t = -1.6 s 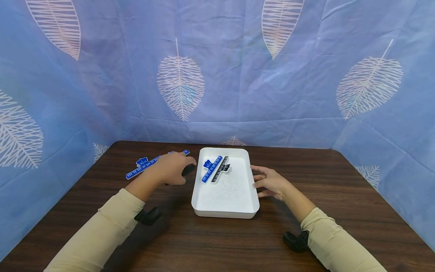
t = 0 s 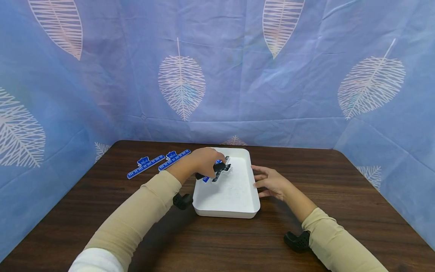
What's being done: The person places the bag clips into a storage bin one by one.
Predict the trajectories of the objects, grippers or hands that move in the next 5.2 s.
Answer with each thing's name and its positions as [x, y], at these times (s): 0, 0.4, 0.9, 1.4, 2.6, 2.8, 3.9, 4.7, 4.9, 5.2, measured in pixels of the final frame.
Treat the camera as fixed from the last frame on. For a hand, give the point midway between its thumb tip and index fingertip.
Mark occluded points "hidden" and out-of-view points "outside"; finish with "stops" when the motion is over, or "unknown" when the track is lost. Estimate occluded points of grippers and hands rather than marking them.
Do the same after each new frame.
black bag clip: [216, 168] [221, 171] [226, 180] [231, 182] [228, 186] stops
left hand: [226, 170] [231, 173] [235, 181] [238, 182] [238, 178] [235, 176] [211, 166] [193, 161] [191, 161] [189, 161]

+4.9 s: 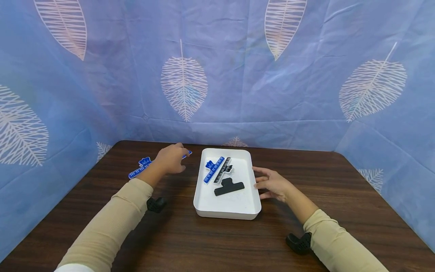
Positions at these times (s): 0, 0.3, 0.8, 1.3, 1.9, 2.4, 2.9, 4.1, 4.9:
left hand: [192, 162] [190, 162] [190, 159] [186, 157] [184, 157] [184, 159] [184, 161] [185, 164] [186, 169]

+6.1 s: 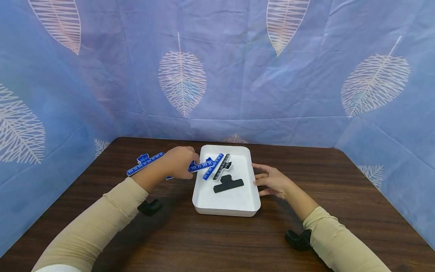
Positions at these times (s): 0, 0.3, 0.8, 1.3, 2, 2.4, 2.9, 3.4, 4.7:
long blue piano-key clip: [191, 168] [196, 168] [206, 170] [213, 171] [220, 174] [223, 180] [222, 185] [223, 191] [223, 192]
left hand: [200, 170] [206, 170] [214, 172] [222, 173] [229, 177] [231, 182] [230, 184] [231, 184] [209, 168]

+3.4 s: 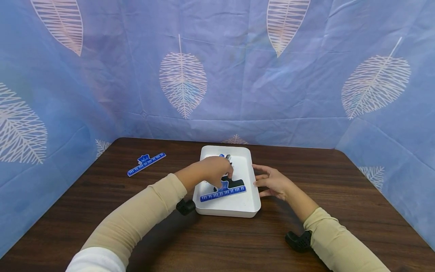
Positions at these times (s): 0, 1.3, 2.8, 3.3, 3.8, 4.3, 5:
left hand: [231, 184] [209, 168] [159, 159] [150, 160] [150, 161] [151, 161] [154, 161]

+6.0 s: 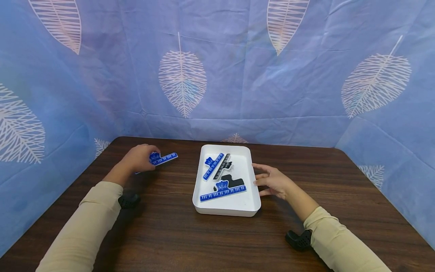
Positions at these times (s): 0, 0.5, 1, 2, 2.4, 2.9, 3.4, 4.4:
long blue piano-key clip: [157, 161] [162, 160] [168, 161] [181, 161] [190, 161] [201, 161] [211, 162] [224, 167]
left hand: [163, 160] [168, 161] [174, 161] [188, 161] [197, 161] [208, 162] [218, 163] [230, 166]

